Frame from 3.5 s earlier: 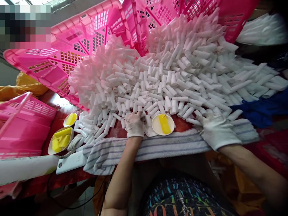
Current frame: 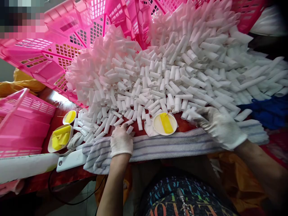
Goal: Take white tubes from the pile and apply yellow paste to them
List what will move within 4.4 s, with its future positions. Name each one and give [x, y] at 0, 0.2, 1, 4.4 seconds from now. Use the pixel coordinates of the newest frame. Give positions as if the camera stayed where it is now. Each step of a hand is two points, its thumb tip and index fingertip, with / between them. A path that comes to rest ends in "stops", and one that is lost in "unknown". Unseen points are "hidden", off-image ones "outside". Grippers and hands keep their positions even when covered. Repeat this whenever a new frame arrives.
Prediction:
white tube: [130, 130] [131, 127] [144, 126] hidden
left hand: [133, 130]/[128, 123] [132, 129]/[131, 123] [151, 126]/[144, 123] [131, 123]/[131, 118]

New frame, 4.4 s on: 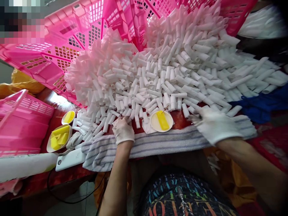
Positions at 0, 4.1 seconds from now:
left hand: [129, 121]/[128, 117] [122, 122]/[120, 117]
right hand: [191, 115]/[195, 117] [190, 111]/[186, 110]

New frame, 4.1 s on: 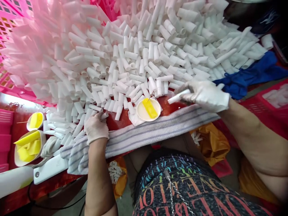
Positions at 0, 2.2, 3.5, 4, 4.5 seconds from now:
white tube: [178, 97] [158, 114] hidden hidden hidden
white tube: [104, 116] [140, 121] hidden hidden hidden
white tube: hidden hidden hidden [118, 112] [126, 116]
left hand: [104, 117]/[102, 112] [149, 122]/[141, 117] [105, 117]/[103, 113] [119, 112]/[116, 106] [126, 117]/[125, 112]
right hand: [176, 95]/[173, 95] [161, 112]/[160, 108] [110, 116]/[110, 112] [158, 102]/[154, 98] [155, 106]/[153, 102]

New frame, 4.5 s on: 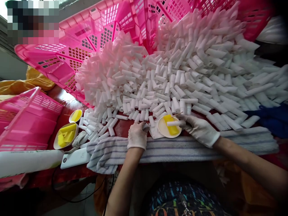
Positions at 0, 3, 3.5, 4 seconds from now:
left hand: [147, 128]/[146, 124] [155, 124]/[152, 119] stops

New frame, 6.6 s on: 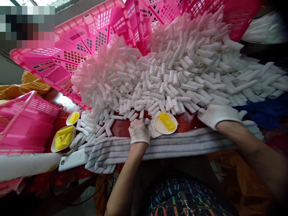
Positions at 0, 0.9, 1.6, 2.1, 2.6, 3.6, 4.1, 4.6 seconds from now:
white tube: hidden [175, 123] [172, 117] [171, 120] [175, 122] [181, 141] hidden hidden
white tube: hidden hidden hidden [208, 117] [208, 117] [208, 117] [208, 117] [183, 117]
left hand: [147, 123]/[145, 121] [154, 125]/[151, 120] [154, 123]/[152, 117] [155, 122]/[152, 118] [154, 122]/[151, 117] [175, 131]/[178, 143] [146, 118]/[145, 114] [139, 118]/[136, 116]
right hand: [195, 112]/[206, 113] [178, 125]/[176, 120] [175, 117]/[175, 114] [176, 121]/[175, 119] [177, 124]/[175, 120] [181, 136]/[185, 140] unknown

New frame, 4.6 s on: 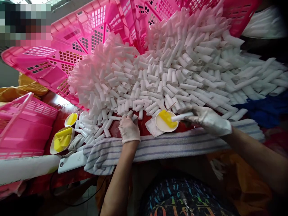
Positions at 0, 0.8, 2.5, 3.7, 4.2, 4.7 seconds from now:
white tube: [181, 117] hidden [186, 145] hidden hidden hidden
white tube: [134, 118] [151, 120] hidden hidden hidden hidden
left hand: [137, 119]/[134, 116] [152, 123]/[150, 118] [178, 129]/[183, 144] [162, 123]/[163, 120] [134, 116]/[133, 113] [137, 117]/[134, 114]

